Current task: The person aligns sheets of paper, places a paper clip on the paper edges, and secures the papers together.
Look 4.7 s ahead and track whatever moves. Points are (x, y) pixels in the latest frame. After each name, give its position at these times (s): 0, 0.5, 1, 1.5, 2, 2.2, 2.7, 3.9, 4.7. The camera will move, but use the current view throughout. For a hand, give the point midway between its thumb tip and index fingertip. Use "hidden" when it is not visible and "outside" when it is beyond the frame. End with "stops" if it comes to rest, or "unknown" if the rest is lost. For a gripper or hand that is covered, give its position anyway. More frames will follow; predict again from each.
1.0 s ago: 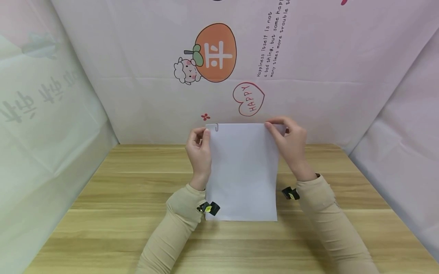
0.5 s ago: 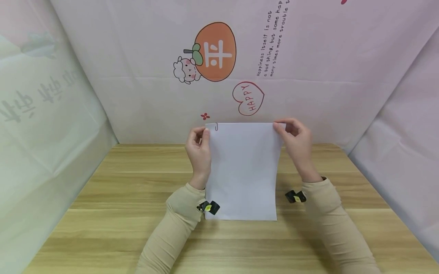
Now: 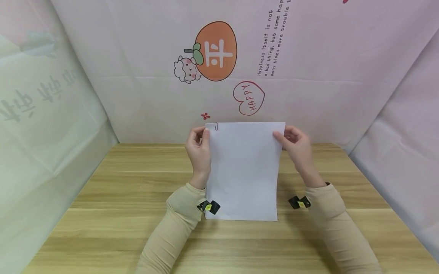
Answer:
left hand: (212, 129) (212, 129) (210, 129) (211, 129) (216, 134) (217, 138) (218, 146) (219, 145) (221, 149)
right hand: (280, 133) (275, 143) (271, 152) (270, 153) (271, 153) (271, 153) (272, 151) (269, 149) (270, 153)

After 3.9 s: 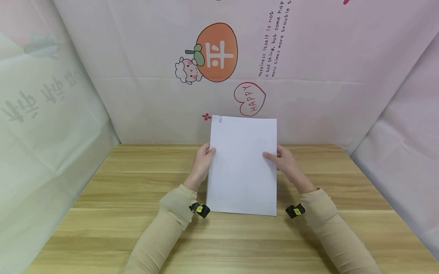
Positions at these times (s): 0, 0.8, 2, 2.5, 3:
stack of white paper with paper clip: (243, 166) (243, 167) (244, 171) (243, 175) (242, 177)
left hand: (219, 145) (222, 150) (221, 162) (220, 164) (219, 166)
right hand: (270, 150) (271, 154) (269, 158) (266, 161) (265, 163)

